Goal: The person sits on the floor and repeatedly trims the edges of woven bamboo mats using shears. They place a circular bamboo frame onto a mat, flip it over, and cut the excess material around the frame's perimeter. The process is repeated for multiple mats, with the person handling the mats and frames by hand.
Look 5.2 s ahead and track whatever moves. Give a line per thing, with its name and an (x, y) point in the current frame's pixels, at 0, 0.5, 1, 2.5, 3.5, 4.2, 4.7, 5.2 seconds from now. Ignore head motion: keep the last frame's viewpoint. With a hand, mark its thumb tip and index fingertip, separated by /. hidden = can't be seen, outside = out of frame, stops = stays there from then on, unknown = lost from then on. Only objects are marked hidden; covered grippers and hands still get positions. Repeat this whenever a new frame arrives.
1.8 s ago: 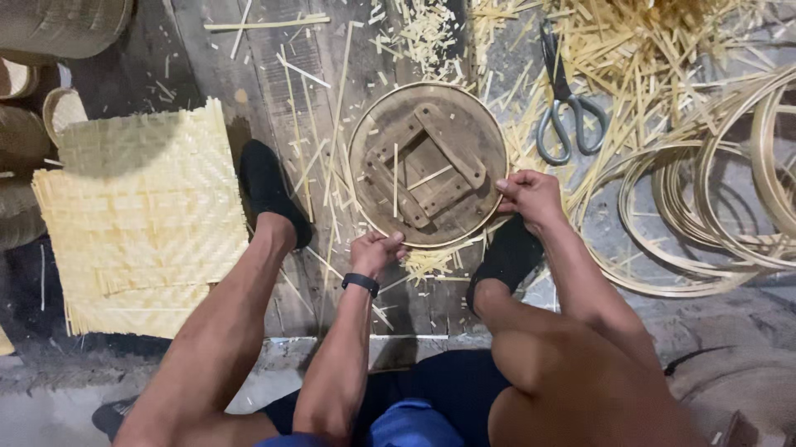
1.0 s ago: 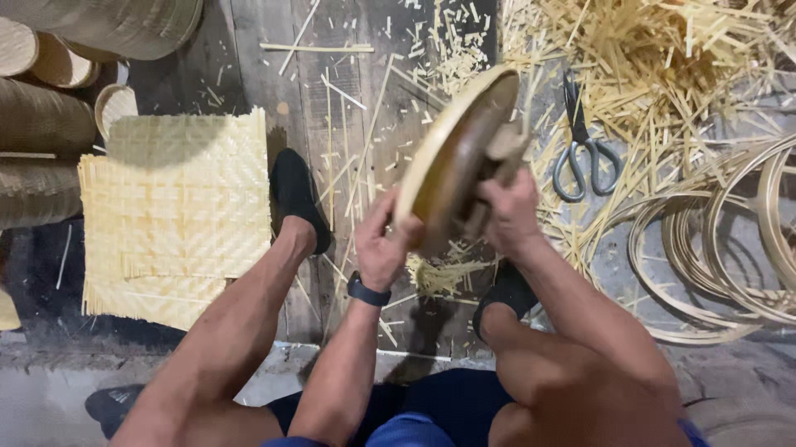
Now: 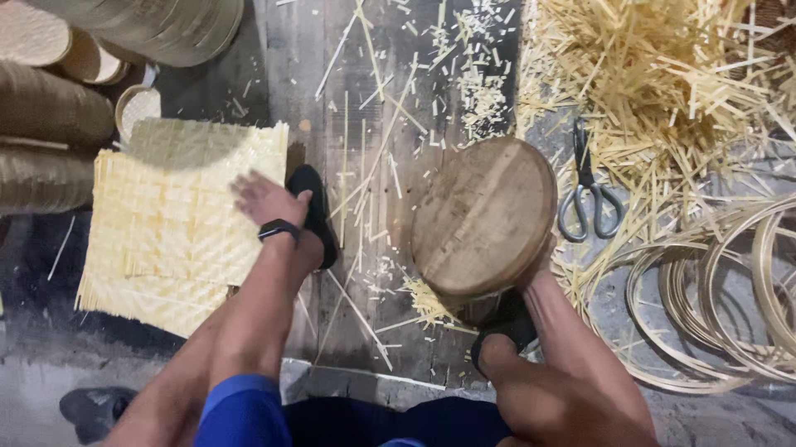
square woven bamboo mat: (203, 201) (185, 203) (450, 207) (440, 184) (439, 177) (448, 173) stops
thin bamboo hoop: hidden hidden hidden hidden outside outside (544, 223) (499, 250)
left hand: (311, 187)/(259, 168) (258, 192)/(249, 190) (428, 305)/(439, 276) (375, 209)/(366, 201) (377, 195)/(359, 190) (427, 187)/(392, 153) (383, 184)/(416, 182) (362, 206)/(377, 234)
right hand: (553, 209)/(514, 189) (526, 242)/(513, 227) (526, 227)/(530, 231) (434, 238)/(438, 203) (759, 330)/(769, 333) outside (769, 223)/(702, 225) (669, 182)/(647, 211)

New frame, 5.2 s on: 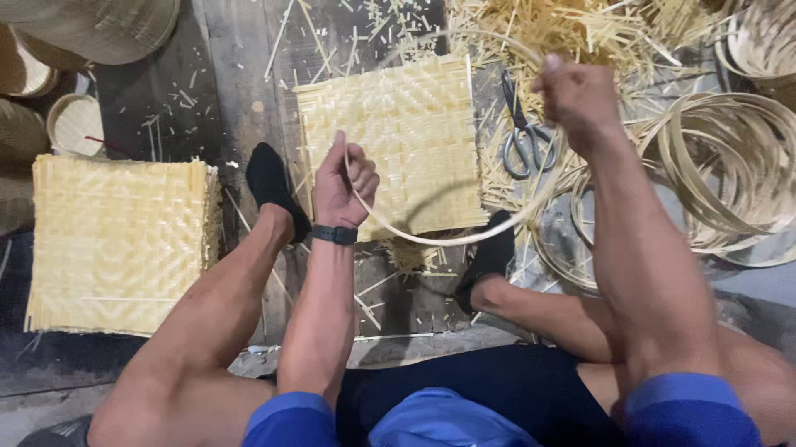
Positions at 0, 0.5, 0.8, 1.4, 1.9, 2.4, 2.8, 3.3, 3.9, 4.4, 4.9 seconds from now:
square woven bamboo mat: (392, 149) (392, 149) (392, 149) (392, 149) (392, 149) (392, 149) (392, 149) (392, 149) (392, 149) (396, 154) (394, 170)
thin bamboo hoop: (454, 137) (433, 115) (412, 104) (398, 100) (392, 109) (384, 138) (386, 135) (391, 144) stops
left hand: (334, 135)/(352, 154) (333, 109)/(342, 105) (290, 119)/(314, 132) (304, 146)/(318, 158) (295, 153)/(312, 148) (317, 164)/(308, 154) (322, 160)/(314, 156) (327, 168)/(320, 165) (342, 118)/(329, 101) (365, 79)/(365, 76) (367, 80)/(364, 92)
right hand: (553, 55)/(546, 86) (554, 59)/(518, 73) (530, 88)/(519, 67) (514, 99)/(490, 107) (494, 105)/(481, 106) (454, 130)/(457, 122) (453, 129)/(456, 125) (457, 132)/(462, 128) (395, 182)/(404, 135) (368, 196)/(365, 160) (395, 69)/(397, 77)

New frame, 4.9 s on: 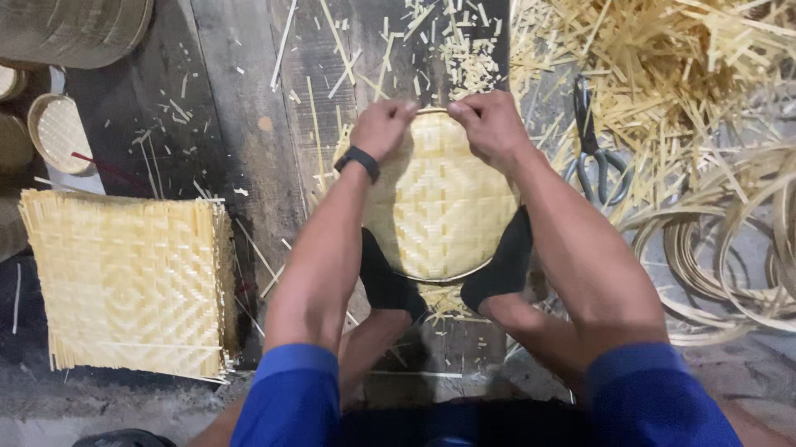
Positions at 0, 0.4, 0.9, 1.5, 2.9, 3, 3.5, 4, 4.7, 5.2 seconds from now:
round wooden mold: hidden hidden hidden hidden hidden hidden (451, 192) (460, 200) (456, 213) (445, 204)
thin bamboo hoop: (440, 195) (439, 196) (438, 203) (437, 209) (428, 206) (430, 205) (451, 196) (461, 204) (457, 213) (446, 204)
black metal shears: (591, 150) (591, 150) (591, 150) (591, 150) (591, 150) (591, 150) (591, 150) (591, 150) (579, 160) (567, 174)
left hand: (411, 108)/(407, 118) (410, 107)/(397, 124) (376, 120)/(363, 105) (351, 158)/(363, 185) (333, 189)/(350, 190) (332, 188)/(343, 182) (350, 182)/(355, 176) (431, 224)/(412, 186) (500, 203)/(450, 166) (491, 202)/(455, 164)
right hand: (452, 108)/(454, 115) (495, 123)/(493, 147) (389, 113)/(400, 117) (372, 155)/(399, 127) (515, 184)/(498, 189) (532, 180)/(509, 182) (544, 175)/(528, 171) (481, 209)/(478, 165) (577, 201)/(593, 192) (563, 210)/(580, 200)

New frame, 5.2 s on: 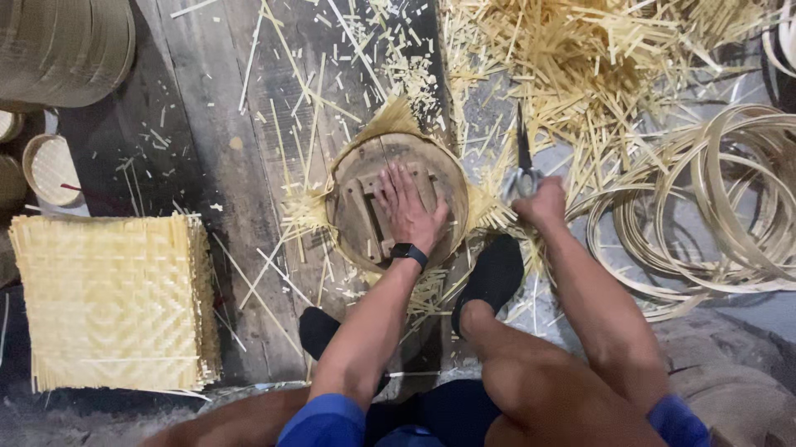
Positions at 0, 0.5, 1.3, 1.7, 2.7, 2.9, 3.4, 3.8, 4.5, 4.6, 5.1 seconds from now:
round wooden mold: (398, 201) (398, 205) (399, 199) (401, 204) (397, 209) (398, 209) (397, 212) (391, 212) stops
square woven bamboo mat: (398, 201) (398, 205) (399, 199) (401, 204) (397, 209) (398, 209) (397, 212) (391, 212) stops
thin bamboo hoop: (398, 201) (398, 205) (399, 199) (401, 204) (397, 209) (398, 209) (397, 212) (391, 212) stops
black metal shears: (524, 168) (490, 219) (492, 176) (498, 177) (477, 184) (494, 181) (480, 169) (480, 167) (474, 171) (479, 173) (480, 181)
left hand: (442, 197)/(401, 163) (441, 197)/(400, 165) (440, 219)/(416, 167) (432, 240)/(435, 184) (441, 242)/(409, 193) (433, 253)/(414, 198) (409, 264)/(417, 209) (422, 227)/(384, 181) (429, 250)/(423, 187) (426, 254)/(428, 192) (443, 219)/(399, 194)
right hand: (521, 202)/(538, 191) (477, 220)/(480, 224) (493, 187)/(511, 183) (492, 187)/(508, 178) (484, 175)/(493, 165) (493, 178)/(503, 178) (494, 176)/(502, 162) (492, 179)/(502, 161) (484, 184)/(499, 172) (486, 187)/(502, 174) (472, 187)/(493, 165)

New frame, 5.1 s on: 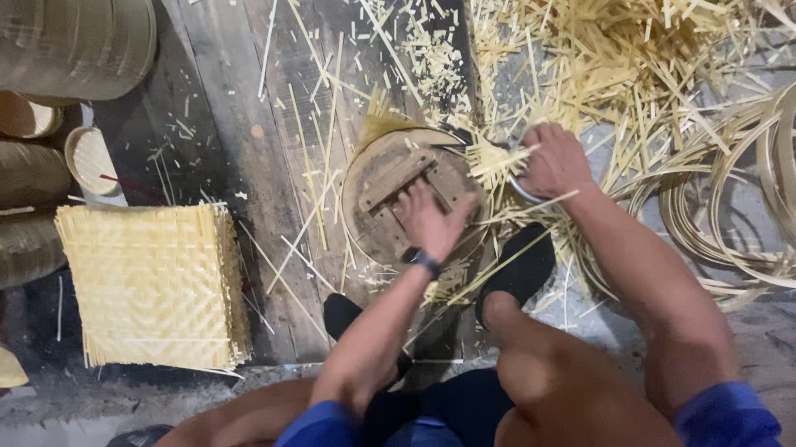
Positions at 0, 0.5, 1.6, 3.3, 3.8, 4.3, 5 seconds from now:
round wooden mold: (413, 200) (419, 197) (425, 203) (432, 195) (429, 204) (432, 182) (420, 175)
square woven bamboo mat: (413, 200) (419, 197) (425, 203) (432, 195) (429, 204) (432, 182) (420, 175)
thin bamboo hoop: (413, 200) (419, 197) (425, 203) (432, 195) (429, 204) (432, 182) (420, 175)
black metal shears: (512, 164) (490, 149) (516, 151) (573, 139) stops
left hand: (470, 206)/(424, 178) (470, 238)/(440, 187) (421, 268)/(448, 218) (398, 134)/(391, 132) (359, 194)/(353, 197) (396, 242)/(393, 248) (384, 234)/(369, 237)
right hand: (503, 170)/(529, 146) (524, 170)/(532, 148) (529, 164)/(539, 152) (595, 106)/(577, 108) (492, 212)/(494, 207) (509, 195)/(510, 190) (423, 215)/(438, 178)

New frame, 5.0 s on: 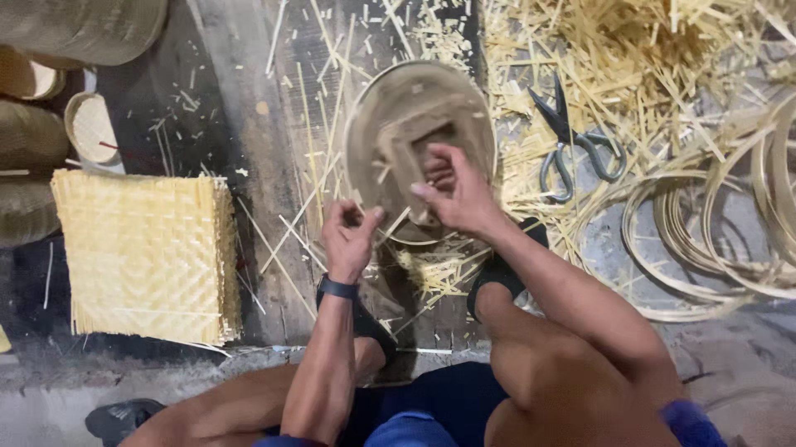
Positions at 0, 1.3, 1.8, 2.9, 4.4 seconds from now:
square woven bamboo mat: (141, 257) (141, 257) (136, 248) (361, 158) (387, 141)
left hand: (380, 210)/(364, 213) (369, 173)/(369, 176) (224, 242)/(174, 236) (400, 231)/(407, 219) (342, 183)/(336, 180)
right hand: (420, 190)/(437, 154) (523, 155)/(482, 156) (474, 189)/(470, 201) (510, 156)/(491, 155) (404, 200)/(399, 160)

